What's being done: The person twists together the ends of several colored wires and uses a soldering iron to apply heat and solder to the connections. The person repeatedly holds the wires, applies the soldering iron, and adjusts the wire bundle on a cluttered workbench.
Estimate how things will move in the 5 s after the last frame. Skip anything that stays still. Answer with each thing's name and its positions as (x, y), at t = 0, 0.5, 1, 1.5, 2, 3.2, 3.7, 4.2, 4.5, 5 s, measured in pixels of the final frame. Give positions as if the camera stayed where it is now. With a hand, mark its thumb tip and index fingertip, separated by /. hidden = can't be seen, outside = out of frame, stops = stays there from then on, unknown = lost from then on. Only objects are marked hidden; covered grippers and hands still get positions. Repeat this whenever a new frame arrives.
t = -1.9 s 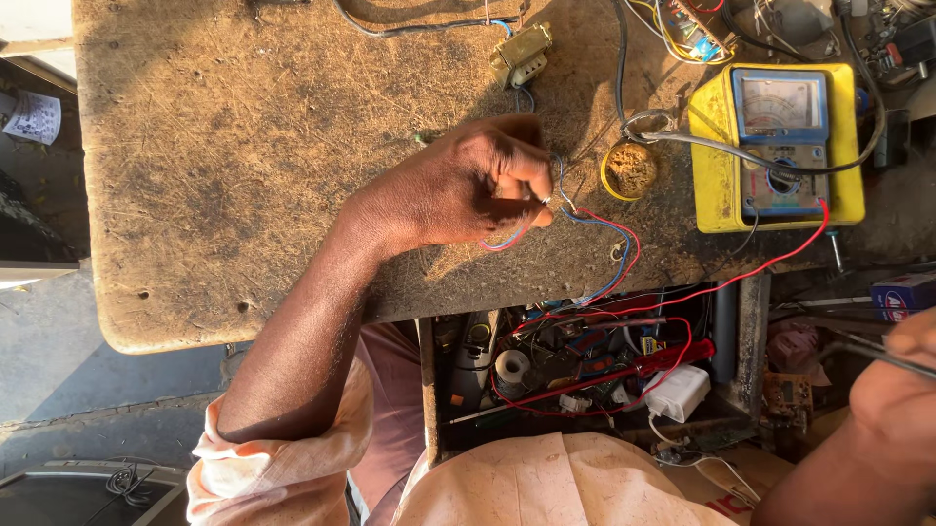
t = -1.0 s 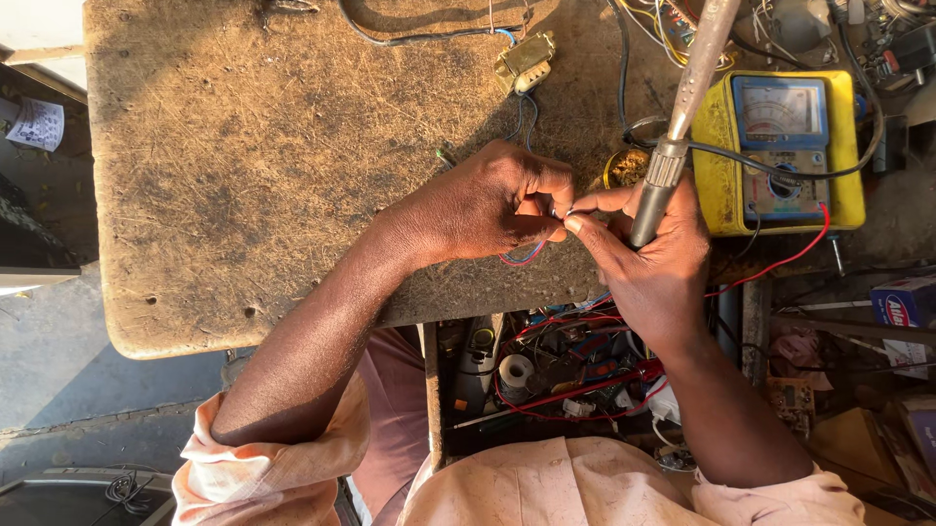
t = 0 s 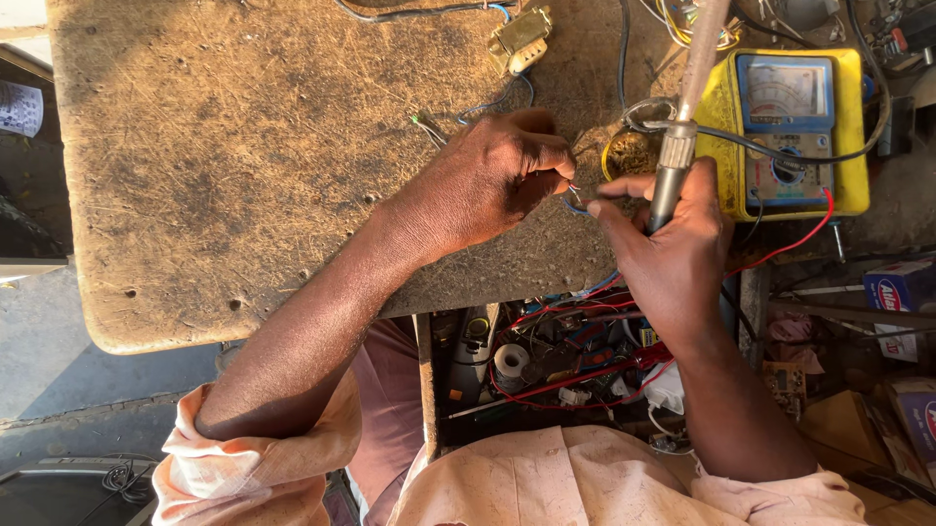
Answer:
soldering iron with dark handle: (683, 124) (648, 128) (637, 129) (631, 136) (625, 134) (619, 129) (620, 126) (712, 191) (689, 228) (669, 231)
bundle of thin red and blue wires: (576, 202) (574, 202) (572, 204) (567, 207) (563, 204) (556, 200) stops
left hand: (565, 189)/(565, 184) (568, 214)/(566, 198) (547, 212)/(553, 192) (553, 213)/(549, 194) (552, 217)/(551, 199) (554, 205)/(550, 194) (543, 202)/(553, 186) (537, 193)/(539, 183) (539, 194)/(542, 184) (531, 192)/(538, 181)
right hand: (594, 201)/(641, 182) (583, 200)/(632, 189) (582, 201)/(625, 190) (578, 205)/(622, 194) (572, 199)/(616, 189) (563, 196)/(607, 186) (567, 189)/(605, 185) (735, 229)/(760, 204) (743, 254)/(755, 231) (711, 256)/(725, 232)

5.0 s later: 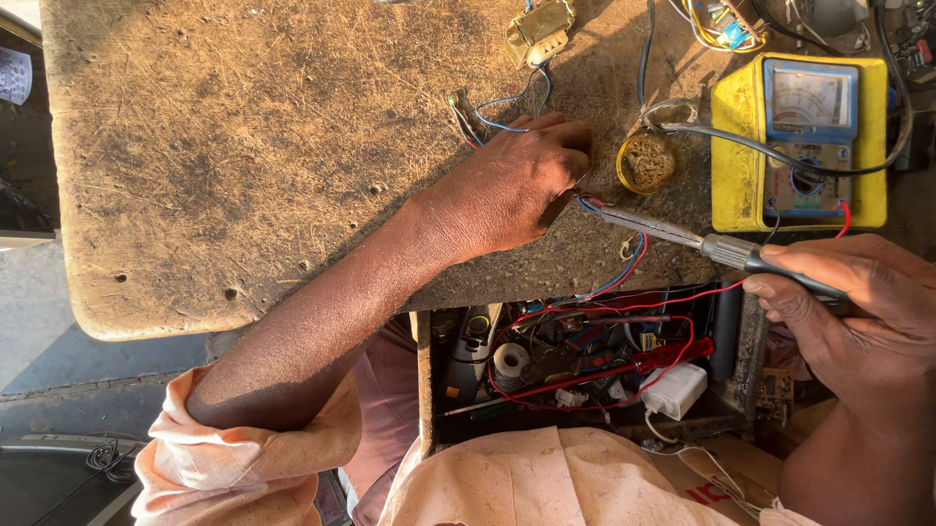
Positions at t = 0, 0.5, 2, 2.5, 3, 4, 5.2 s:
soldering iron with dark handle: (712, 247) (710, 252) outside hidden hidden hidden hidden
bundle of thin red and blue wires: (588, 205) (589, 207) (594, 204) (605, 219) (602, 210) (582, 196) (582, 203)
left hand: (561, 199)/(569, 187) (562, 201)/(572, 190) (550, 192)/(564, 192) (565, 207)/(580, 200) (579, 194)/(582, 199) (566, 208)/(565, 193) (565, 192)/(557, 175)
right hand: (759, 276)/(777, 251) (738, 302)/(765, 265) outside outside (899, 259)/(908, 253) (591, 215)/(594, 193) (633, 210)/(638, 186)

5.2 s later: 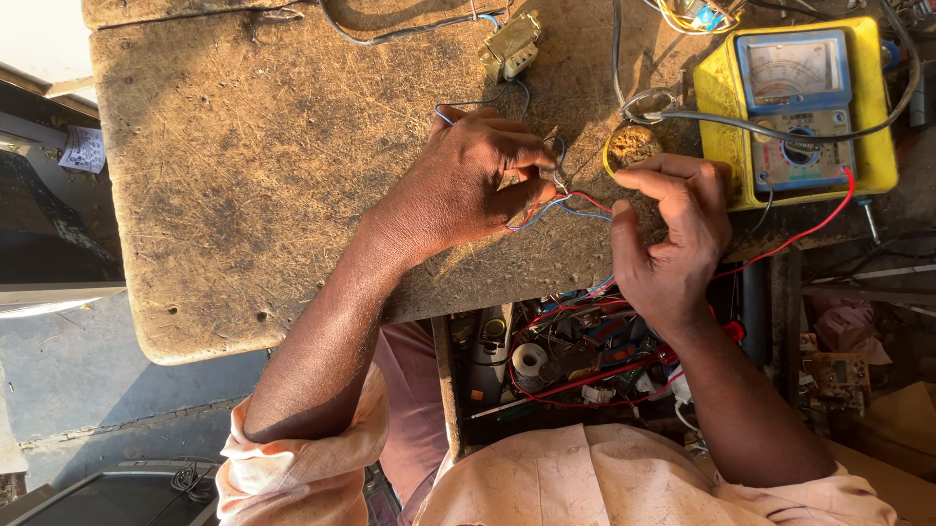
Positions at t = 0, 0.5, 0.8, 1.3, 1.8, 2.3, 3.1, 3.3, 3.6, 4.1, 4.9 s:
soldering iron with dark handle: hidden hidden hidden hidden hidden (866, 239) (686, 250) (683, 249) (679, 249) (663, 262) (753, 263)
left hand: (552, 192)/(544, 178) (548, 198)/(547, 180) (548, 207)/(560, 190) (547, 209)/(561, 193) (549, 206)/(563, 192) (549, 209)/(561, 194) (552, 209)/(566, 204) (551, 210)/(567, 205) (552, 214)/(569, 206) (550, 209)/(568, 204) (558, 213)/(578, 206)
right hand: (624, 202)/(620, 179) (616, 212)/(620, 193) (812, 248)/(862, 231) (933, 232)/outside outside (916, 305)/(927, 300) (731, 275)/(762, 260) (725, 276)/(754, 256) (720, 274)/(744, 253) (690, 286)/(717, 269) (791, 288)/(820, 274)

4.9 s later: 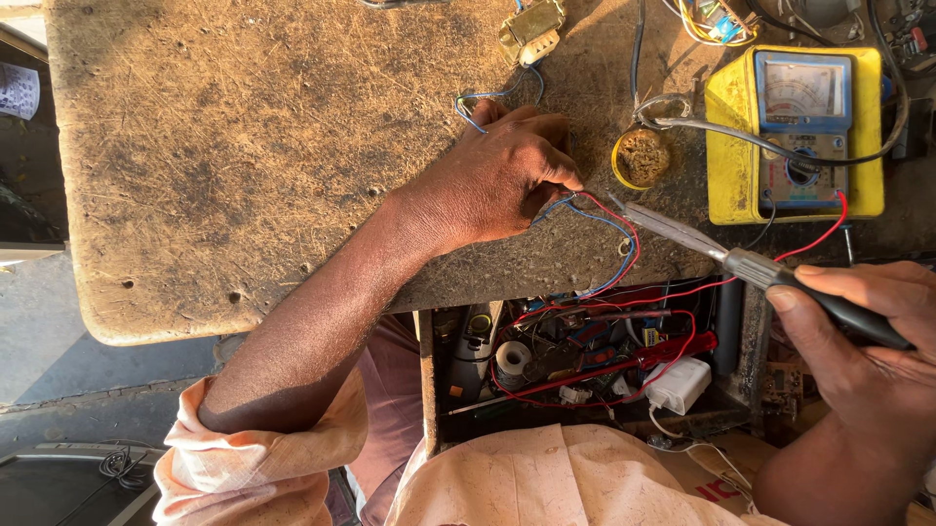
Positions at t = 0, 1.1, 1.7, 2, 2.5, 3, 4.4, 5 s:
soldering iron with dark handle: (749, 266) (791, 263) outside (824, 160) (725, 114) (749, 107) (689, 168) (847, 209)
bundle of thin red and blue wires: (581, 202) (596, 198) (604, 202) (610, 211) (600, 201) (608, 198) (601, 211) (602, 205)
left hand: (560, 203)/(581, 197) (561, 175)/(604, 122) (585, 182)/(620, 126) (593, 206)/(628, 128) (604, 223)/(642, 127) (603, 208)/(617, 188) (583, 207)/(563, 199) (584, 201)/(570, 194)
right hand: (783, 293)/(812, 280) (835, 299)/(863, 293) (901, 289)/(912, 291) (694, 246)/(749, 234) (616, 200)/(668, 182) (630, 193)/(688, 176) (627, 247)/(669, 225) (865, 265)/(881, 249)

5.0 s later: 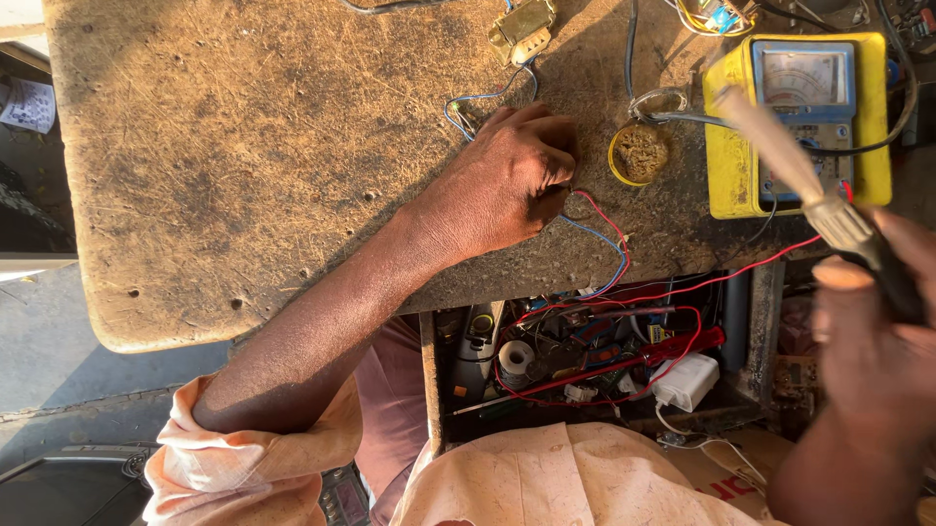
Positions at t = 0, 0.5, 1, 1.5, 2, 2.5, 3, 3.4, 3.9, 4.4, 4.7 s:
soldering iron with dark handle: (822, 207) (724, 250) (699, 249) (673, 250) (671, 256) (745, 254) outside outside hidden hidden hidden
bundle of thin red and blue wires: (579, 209) (578, 210) (575, 212) (571, 211) (569, 211) (568, 208) (561, 218) (566, 225) (563, 217) (559, 215) (551, 209)
left hand: (562, 204)/(546, 198) (566, 202)/(556, 192) (563, 202)/(551, 195) (564, 202)/(555, 192) (559, 203)/(551, 193) (557, 205)/(551, 192) (531, 202)/(537, 196) (531, 205)/(528, 209) (543, 207)/(533, 202) (539, 209)/(526, 205) (519, 191)/(540, 179)
right hand: (839, 264)/(856, 247) (764, 282)/(798, 265) (727, 281)/(759, 259) (694, 295)/(706, 248) (716, 333)/(686, 289) (774, 301)/(788, 271) outside outside (879, 248)/(878, 234) (583, 222)/(592, 198) (562, 235)/(575, 216)

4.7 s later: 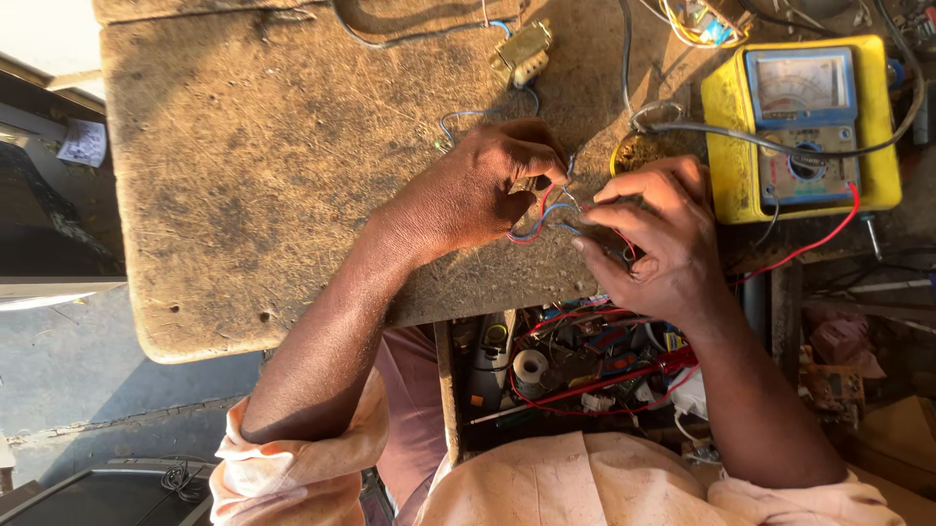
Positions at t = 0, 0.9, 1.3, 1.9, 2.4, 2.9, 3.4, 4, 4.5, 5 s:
bundle of thin red and blue wires: (570, 213) (571, 212) (573, 217) (574, 228) (570, 228) (567, 232) (567, 225) stops
left hand: (538, 197)/(558, 184) (564, 192)/(583, 165) (567, 204)/(589, 197) (564, 247)/(574, 236) (547, 233)/(563, 231) (561, 232)/(565, 225) (544, 225)/(563, 225) (551, 229)/(558, 224) (548, 237)/(549, 226) (541, 235)/(547, 204)
right hand: (583, 238)/(594, 219) (585, 227)/(595, 222) (586, 229)/(595, 224) (586, 228)/(599, 223) (591, 243)/(598, 235) (584, 245)/(592, 237) (588, 245)/(583, 231) stops

